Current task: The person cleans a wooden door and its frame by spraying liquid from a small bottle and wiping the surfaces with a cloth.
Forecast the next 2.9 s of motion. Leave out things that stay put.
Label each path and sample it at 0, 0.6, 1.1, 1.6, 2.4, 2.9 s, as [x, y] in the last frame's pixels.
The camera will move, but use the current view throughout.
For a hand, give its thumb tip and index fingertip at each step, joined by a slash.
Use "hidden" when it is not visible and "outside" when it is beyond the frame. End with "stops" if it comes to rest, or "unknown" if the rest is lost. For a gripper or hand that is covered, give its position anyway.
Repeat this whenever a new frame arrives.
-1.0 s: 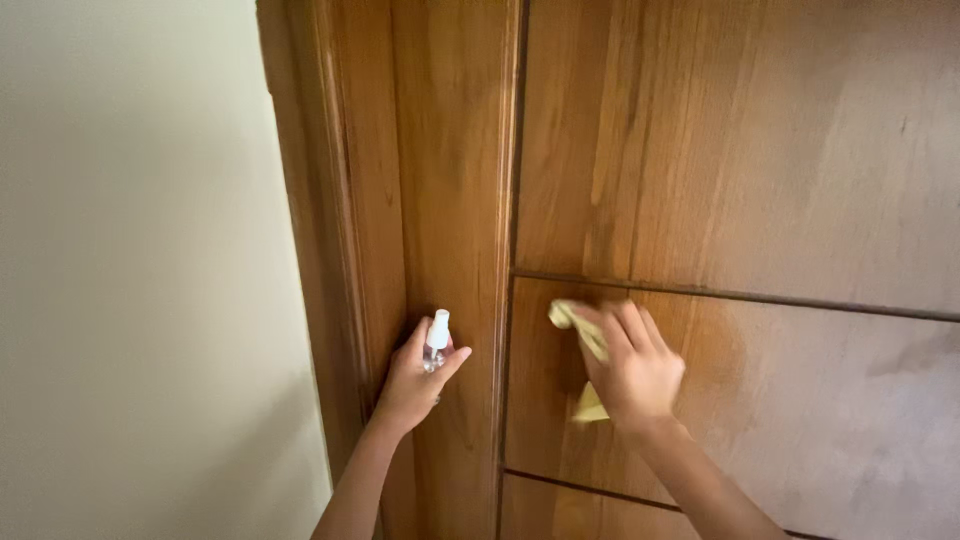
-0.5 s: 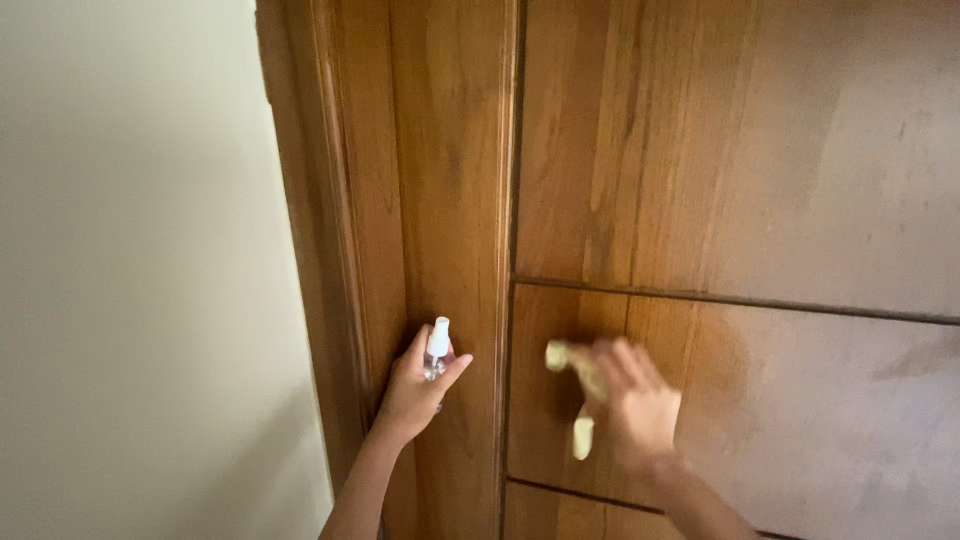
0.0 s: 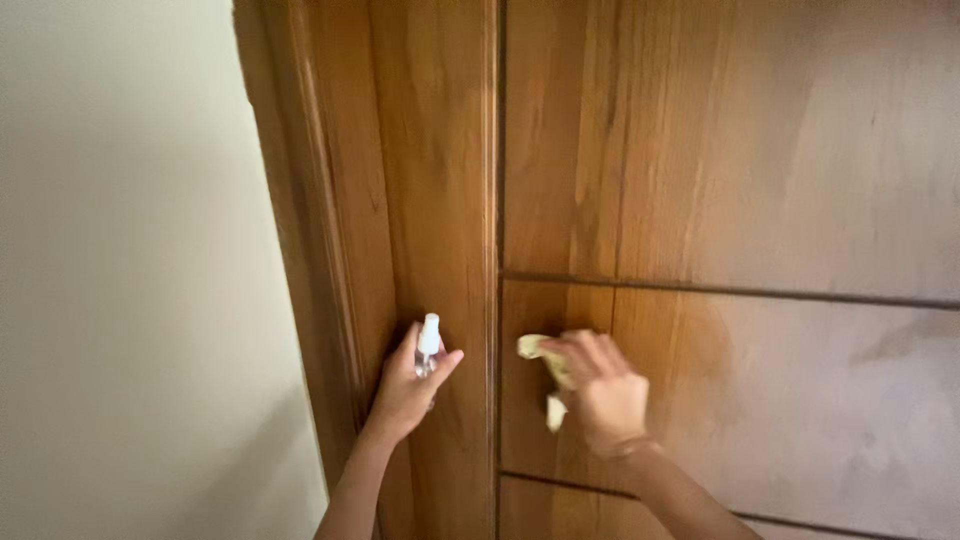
small clear spray bottle with white top: [427, 347] [427, 356] [415, 357] [592, 490] outside [702, 487]
yellow cleaning cloth: [554, 374] [546, 380] [538, 419] outside outside outside
left hand: [457, 355]/[442, 356] [459, 363]/[443, 362] [446, 366]/[430, 365] [601, 487]/[594, 454] outside/[815, 529] [721, 490]/[707, 444]
right hand: [548, 363]/[538, 344] [561, 373]/[542, 354] [540, 420]/[536, 388] outside outside outside/[771, 536]

